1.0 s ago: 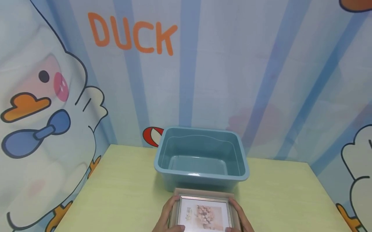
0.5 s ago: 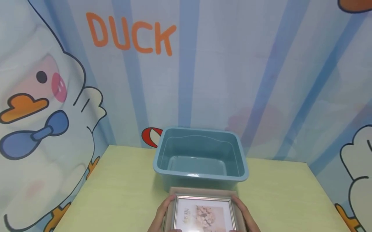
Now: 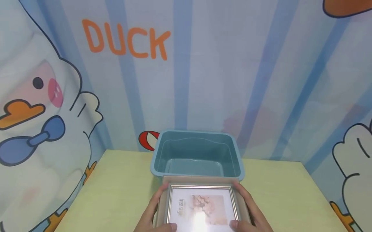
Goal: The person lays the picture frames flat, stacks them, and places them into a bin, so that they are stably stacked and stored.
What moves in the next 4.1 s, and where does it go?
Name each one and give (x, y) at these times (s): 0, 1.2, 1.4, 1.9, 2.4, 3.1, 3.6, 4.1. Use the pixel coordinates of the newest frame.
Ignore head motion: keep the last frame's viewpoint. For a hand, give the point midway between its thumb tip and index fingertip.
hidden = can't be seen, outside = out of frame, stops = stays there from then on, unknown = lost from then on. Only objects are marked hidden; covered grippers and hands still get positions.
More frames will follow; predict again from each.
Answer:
stack of picture frames: (202, 211) (202, 149) (201, 144) (199, 141) (198, 146) (197, 154) stops
left hand: (172, 193) (175, 130) (176, 125) (177, 124) (179, 130) (179, 138) stops
right hand: (229, 192) (226, 129) (224, 125) (218, 124) (216, 130) (214, 137) (214, 139) (213, 140)

